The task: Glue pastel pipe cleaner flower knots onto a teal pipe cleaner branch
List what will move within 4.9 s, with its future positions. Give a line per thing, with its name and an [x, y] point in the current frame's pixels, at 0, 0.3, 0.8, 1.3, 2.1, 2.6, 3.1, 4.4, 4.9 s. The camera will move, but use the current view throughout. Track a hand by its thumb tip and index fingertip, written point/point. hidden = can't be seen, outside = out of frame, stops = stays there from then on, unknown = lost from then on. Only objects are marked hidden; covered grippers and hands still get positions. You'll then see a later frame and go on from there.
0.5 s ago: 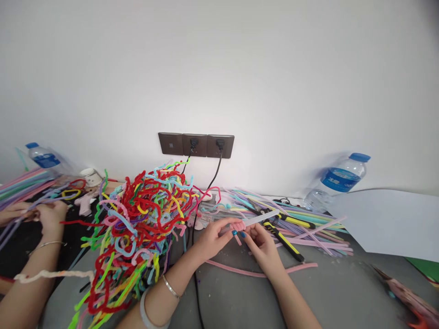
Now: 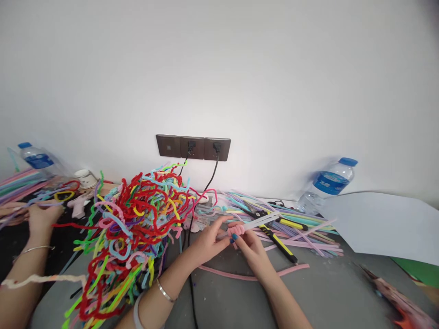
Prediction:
glue stick pair wrapped with pink pipe cleaner: [240, 228] [256, 231] [229, 325] outside hidden [60, 271] [65, 276] hidden hidden
left hand: [232, 238]/[236, 219] [232, 234]/[234, 227] [184, 286]/[187, 288] [171, 287]/[179, 269] outside [84, 281]/[89, 278] [86, 276]/[87, 276] [169, 292]/[171, 281] [227, 238]/[236, 228]
right hand: [236, 232]/[230, 229] [242, 229]/[237, 233] [281, 299]/[254, 263] [271, 318]/[247, 303] outside/[225, 308] [263, 315]/[243, 294] [263, 313]/[246, 302] [265, 286]/[258, 294] [262, 286]/[261, 301]

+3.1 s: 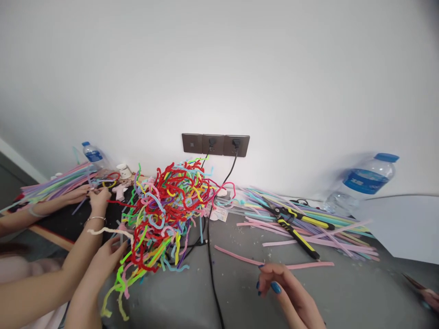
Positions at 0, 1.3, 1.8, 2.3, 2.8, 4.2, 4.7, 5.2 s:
glue stick pair wrapped with pink pipe cleaner: [122, 230] hidden hidden hidden [119, 232] hidden hidden [165, 217]
left hand: [130, 240]/[129, 241] [195, 252]/[196, 246] [244, 227]/[253, 218] [238, 217]/[247, 219] [230, 213]/[239, 211] unknown
right hand: [276, 282]/[261, 275] [280, 266]/[274, 276] [277, 266]/[276, 282] [278, 265]/[275, 278] [276, 268]/[274, 281] [281, 270]/[273, 280] [281, 270]/[275, 282] [284, 270]/[272, 277]

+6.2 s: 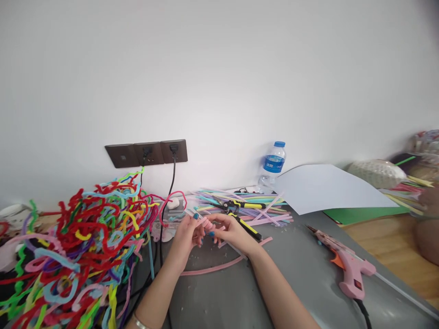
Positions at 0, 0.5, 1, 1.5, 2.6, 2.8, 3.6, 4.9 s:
left hand: [201, 216]/[201, 224] [198, 214]/[200, 222] [193, 213]/[191, 217] [200, 227]/[195, 225] [196, 224]/[194, 220] [196, 223]/[194, 220] [203, 229]/[200, 224] [208, 232]/[206, 225]
right hand: [206, 232]/[201, 223] [207, 234]/[200, 223] [211, 232]/[200, 240] [217, 237]/[200, 234] [211, 233]/[207, 226] [210, 225]/[207, 227] [216, 222]/[212, 225] [211, 226]/[210, 230]

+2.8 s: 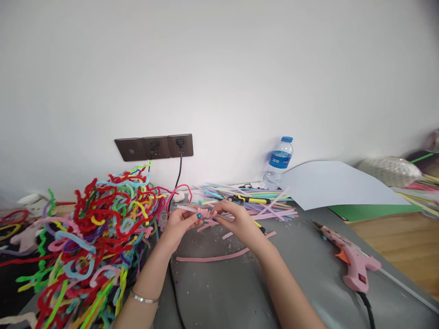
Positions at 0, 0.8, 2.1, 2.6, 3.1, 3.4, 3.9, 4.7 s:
glue stick pair wrapped with pink pipe cleaner: [205, 213] [210, 217] [206, 219] [203, 219] [202, 216] [202, 216] [202, 221] [208, 213]
left hand: [202, 214]/[200, 211] [209, 219]/[206, 215] [213, 222]/[211, 216] [210, 219]/[207, 216] [208, 217]/[205, 212] [208, 216]/[204, 214] [209, 223]/[207, 223] [205, 217]/[201, 218]
right hand: [216, 216]/[213, 217] [221, 213]/[218, 216] [216, 217]/[215, 221] [217, 217]/[216, 221] [214, 217]/[211, 219] [209, 221]/[209, 219] [208, 223]/[208, 227] [215, 216]/[216, 218]

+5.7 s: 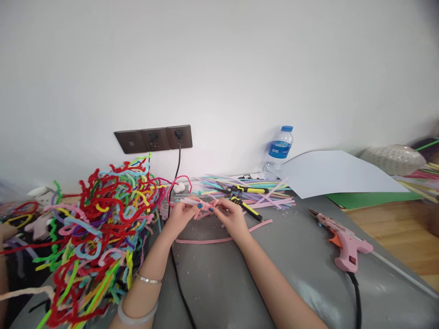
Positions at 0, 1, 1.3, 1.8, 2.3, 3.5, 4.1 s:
glue stick pair wrapped with pink pipe cleaner: [205, 207] [209, 214] [213, 218] [220, 221] [214, 209] [218, 214] [219, 213]
left hand: [204, 204]/[204, 205] [213, 213]/[211, 211] [214, 216]/[211, 215] [213, 219]/[213, 214] [213, 209]/[211, 205] [218, 216]/[213, 212] [219, 216]/[212, 217]
right hand: [210, 206]/[210, 208] [216, 214]/[219, 220] [224, 207]/[229, 215] [226, 212]/[229, 219] [221, 215]/[217, 219] [219, 216]/[215, 228] [216, 220]/[215, 232]

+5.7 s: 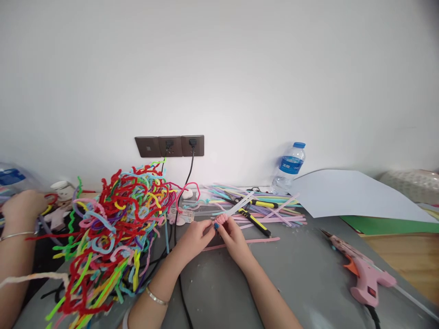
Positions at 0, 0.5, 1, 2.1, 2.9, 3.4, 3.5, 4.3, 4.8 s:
left hand: [218, 229]/[211, 238] [222, 229]/[216, 243] [220, 228]/[216, 242] [213, 223]/[215, 228] [211, 223]/[212, 228] [213, 224]/[216, 227] [213, 224]/[216, 228] stops
right hand: [215, 222]/[216, 226] [222, 219]/[217, 221] [223, 218]/[220, 222] [220, 222]/[223, 232] [223, 219]/[225, 229] [223, 218]/[222, 226] [223, 219]/[221, 226] stops

